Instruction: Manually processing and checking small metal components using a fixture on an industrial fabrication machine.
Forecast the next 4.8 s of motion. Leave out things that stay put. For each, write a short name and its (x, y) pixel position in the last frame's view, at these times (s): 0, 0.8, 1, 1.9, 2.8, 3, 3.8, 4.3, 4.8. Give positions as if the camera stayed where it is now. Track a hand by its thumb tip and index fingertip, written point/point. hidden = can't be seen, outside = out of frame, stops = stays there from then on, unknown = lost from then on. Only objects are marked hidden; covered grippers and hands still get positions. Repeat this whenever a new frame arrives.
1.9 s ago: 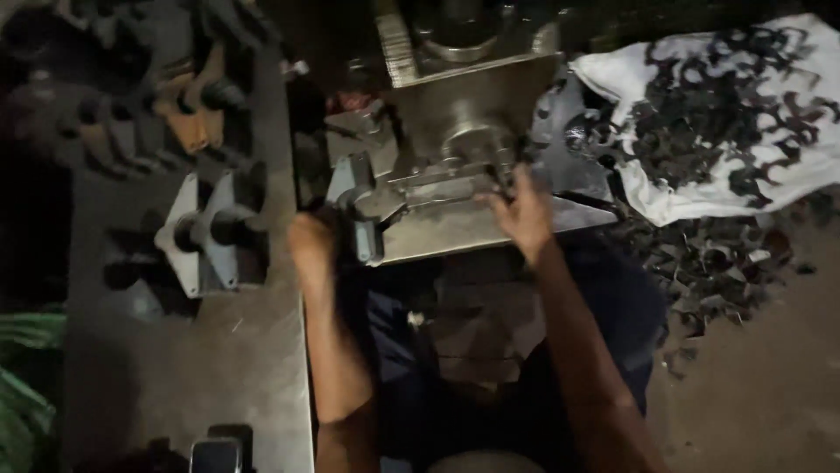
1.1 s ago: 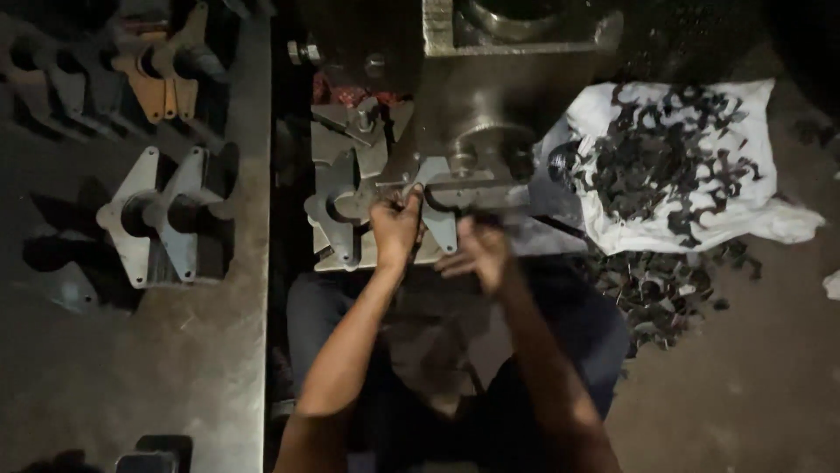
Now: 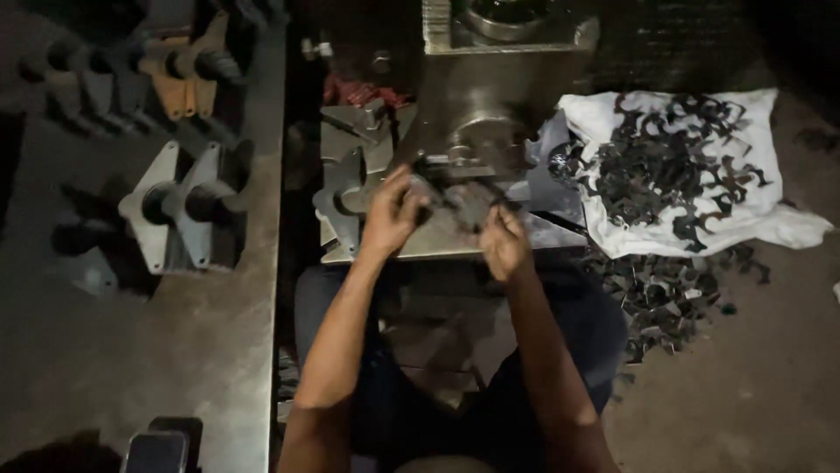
notched flat metal plate: (453, 204) (512, 201) (519, 196) (610, 148) hidden hidden hidden hidden hidden
notched flat metal plate: (328, 202) (352, 196) (345, 207) (379, 221) (451, 211) (469, 201) (516, 198) (518, 199) (533, 179)
notched flat metal plate: hidden hidden hidden (344, 203) (344, 203) (344, 203) (356, 196) (358, 206) (377, 213)
left hand: (419, 197)/(419, 184) (368, 204)/(357, 195) (345, 200)/(313, 202) (376, 210)/(368, 217) (423, 209)/(412, 204) (445, 212)/(441, 186) (357, 223)/(332, 191) (345, 207)/(325, 224) (363, 205)/(352, 203)
right hand: (494, 207)/(477, 200) (485, 223)/(478, 213) (477, 221)/(478, 210) (601, 184)/(585, 183) (479, 204)/(456, 216) (509, 206)/(477, 214) (487, 228)/(484, 211) (492, 228)/(488, 212) (522, 202)/(523, 180)

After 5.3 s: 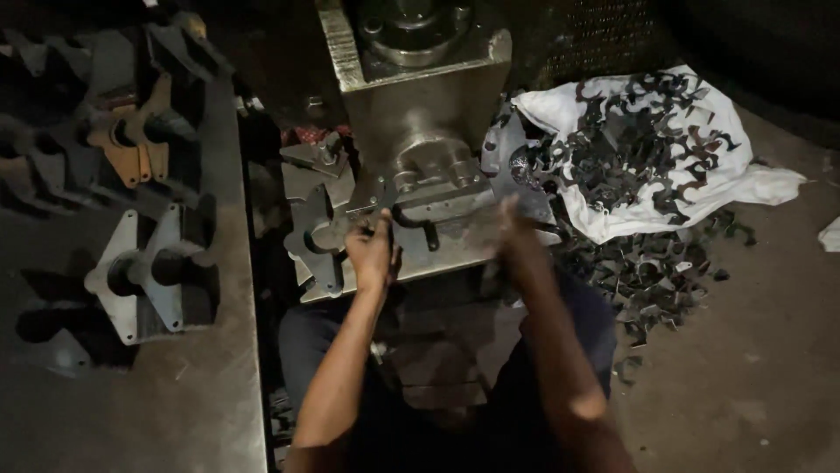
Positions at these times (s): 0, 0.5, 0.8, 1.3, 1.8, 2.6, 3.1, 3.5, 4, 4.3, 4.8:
notched flat metal plate: (392, 229) (398, 224) (414, 216) (422, 242) (492, 215) (499, 212) (477, 192) hidden hidden hidden hidden
notched flat metal plate: (299, 243) (299, 243) (299, 243) (299, 243) (299, 243) (316, 237) (301, 237) (346, 240) (387, 227) (388, 224) (407, 211)
left hand: (386, 212)/(383, 232) (392, 226)/(391, 239) (396, 236)/(378, 214) (393, 230)/(396, 227) (409, 252)/(414, 238) (314, 232)/(296, 238) (267, 244)/(260, 242) (334, 232)/(329, 243) (372, 224)/(374, 239) (372, 224)/(368, 229) (381, 230)/(367, 208)
right hand: (513, 201)/(476, 215) (427, 228)/(420, 242) (451, 211)/(432, 231) (453, 252)/(438, 239) (445, 247)/(445, 236) (450, 242)/(446, 234) (455, 216)/(460, 198) (509, 198)/(513, 197) (403, 229)/(403, 245) (404, 222)/(403, 241) (438, 211)/(408, 236)

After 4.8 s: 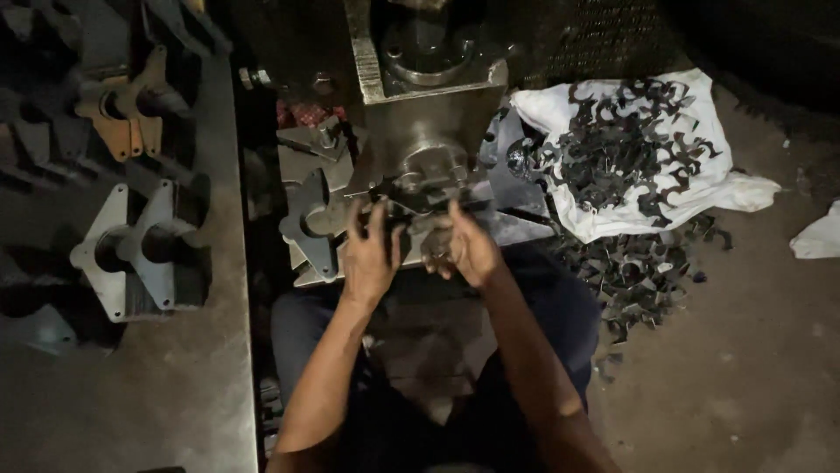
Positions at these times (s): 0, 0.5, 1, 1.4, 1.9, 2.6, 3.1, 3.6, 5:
notched flat metal plate: (417, 208) (409, 232) (425, 224) (479, 201) (474, 204) (546, 147) hidden hidden hidden
notched flat metal plate: (294, 229) (294, 229) (294, 229) (294, 229) (317, 230) (375, 229) (397, 214) (408, 197) (480, 196)
notched flat metal plate: hidden hidden hidden hidden hidden (289, 223) (289, 223) (289, 223) (336, 221)
left hand: (391, 225)/(379, 203) (392, 227)/(395, 223) (409, 235)/(413, 232) (387, 238)/(392, 227) (309, 228)/(292, 238) (366, 222)/(361, 234) (383, 195)/(384, 219) (383, 224)/(368, 207) (331, 224)/(306, 227)
right hand: (451, 208)/(418, 232) (459, 250)/(442, 246) (440, 261)/(432, 251) (463, 240)/(459, 221) (456, 235)/(455, 217) (528, 183)/(527, 179) (414, 224)/(405, 243) (468, 190)/(425, 205) (456, 232)/(449, 219)

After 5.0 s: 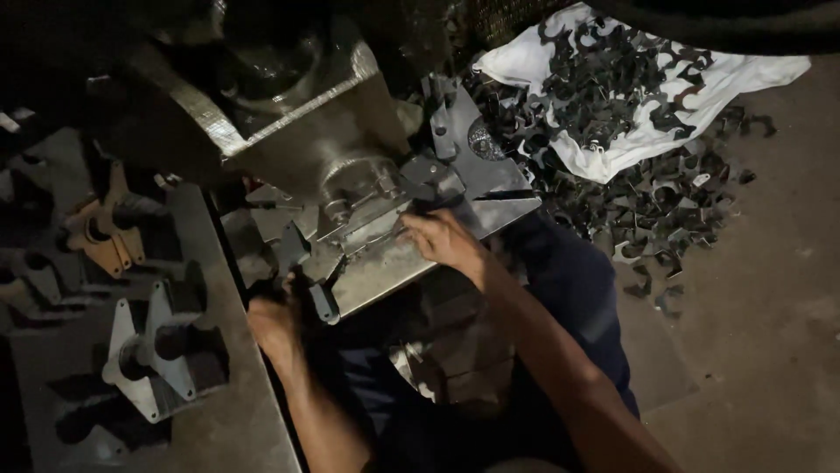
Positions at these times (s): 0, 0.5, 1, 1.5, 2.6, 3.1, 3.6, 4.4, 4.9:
notched flat metal plate: (297, 269) (297, 277) (343, 252) (342, 249) (411, 202) (426, 195) (412, 188) hidden hidden
notched flat metal plate: hidden hidden (275, 288) (275, 288) (275, 288) (292, 274) (286, 268) (362, 250) (360, 243)
left hand: (294, 273)/(277, 283) (285, 276)/(278, 275) (334, 238)/(338, 252) (338, 238)/(343, 255) (337, 257)/(333, 249) (284, 277)/(264, 289) (273, 292)/(273, 299) (337, 238)/(344, 257) (342, 257)/(338, 264)
right hand: (414, 232)/(402, 222) (412, 210)/(409, 189) (438, 203)/(444, 190) (372, 246)/(373, 264) (406, 244)/(393, 232) (415, 239)/(403, 228) (400, 220)/(408, 191) (397, 245)/(398, 258) (374, 241)/(374, 252)

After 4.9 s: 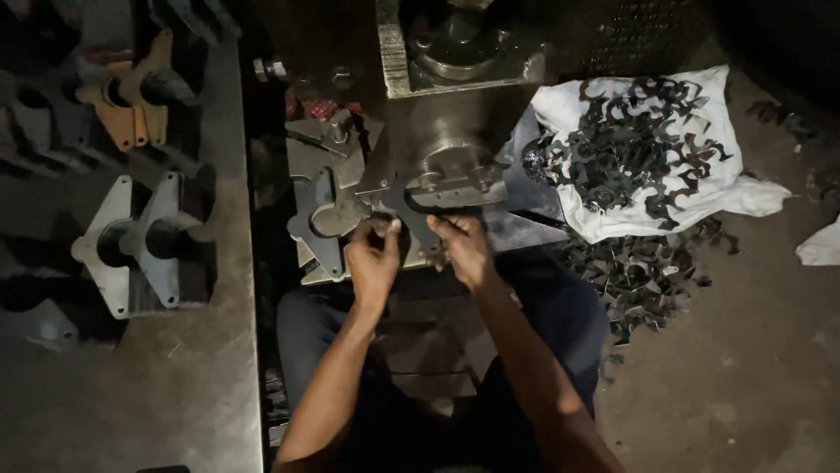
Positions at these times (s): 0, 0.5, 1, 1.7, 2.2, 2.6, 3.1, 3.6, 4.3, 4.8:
notched flat metal plate: (406, 217) (430, 204) (474, 201) (482, 197) (480, 182) hidden hidden hidden hidden hidden
notched flat metal plate: (302, 227) (302, 227) (302, 227) (326, 228) (345, 234) (400, 238) (408, 228) (432, 216) (488, 214) (510, 197)
notched flat metal plate: hidden hidden hidden hidden hidden (301, 245) (301, 245) (301, 245) (301, 245) (323, 232)
left hand: (395, 222)/(386, 227) (402, 216)/(406, 200) (402, 228)/(397, 218) (327, 226)/(299, 242) (338, 226)/(323, 228) (392, 224)/(389, 241) (396, 221)/(393, 239) (410, 227)/(407, 204) (395, 244)/(393, 234) (322, 237)/(300, 252)
right hand: (434, 218)/(426, 230) (470, 208)/(452, 210) (454, 236)/(451, 220) (464, 227)/(461, 217) (488, 214)/(489, 189) (506, 218)/(505, 213) (429, 239)/(422, 254) (460, 226)/(447, 232) (464, 244)/(459, 234) (474, 229)/(491, 196)

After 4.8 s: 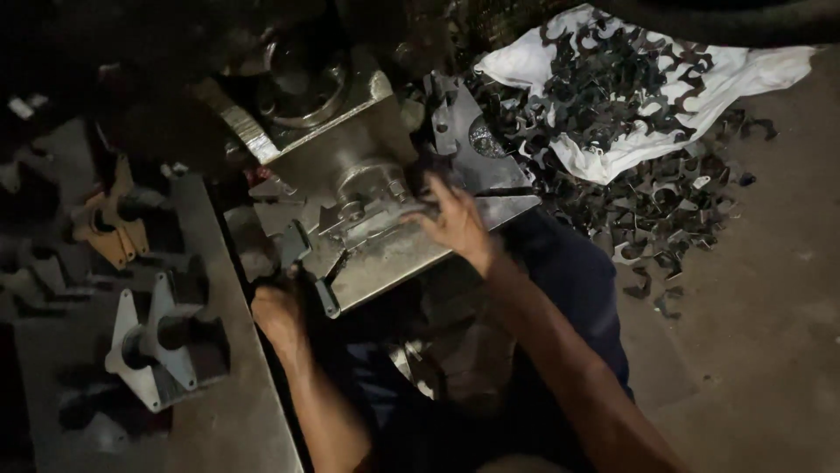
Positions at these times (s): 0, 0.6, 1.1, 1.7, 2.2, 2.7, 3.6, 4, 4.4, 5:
notched flat metal plate: (297, 265) (341, 268) (358, 237) (352, 241) (369, 229) (425, 194) (419, 171) hidden hidden hidden
notched flat metal plate: hidden (272, 283) (272, 283) (272, 283) (272, 283) (272, 283) (321, 278) (348, 242) (351, 240) (365, 226)
left hand: (294, 271)/(282, 291) (323, 269)/(323, 278) (339, 223)/(348, 242) (338, 256)/(324, 249) (331, 237)/(327, 226) (311, 261)/(304, 256) (302, 274)/(304, 282) (332, 224)/(334, 248) (338, 236)/(343, 252) (349, 244)/(340, 222)
right hand: (409, 217)/(412, 180) (459, 166)/(455, 162) (377, 245)/(380, 262) (370, 226)/(368, 246) (401, 216)/(384, 216) (413, 235)/(402, 218) (433, 204)/(423, 187) (407, 222)/(390, 228) (377, 233)/(379, 254) (396, 216)/(386, 221)

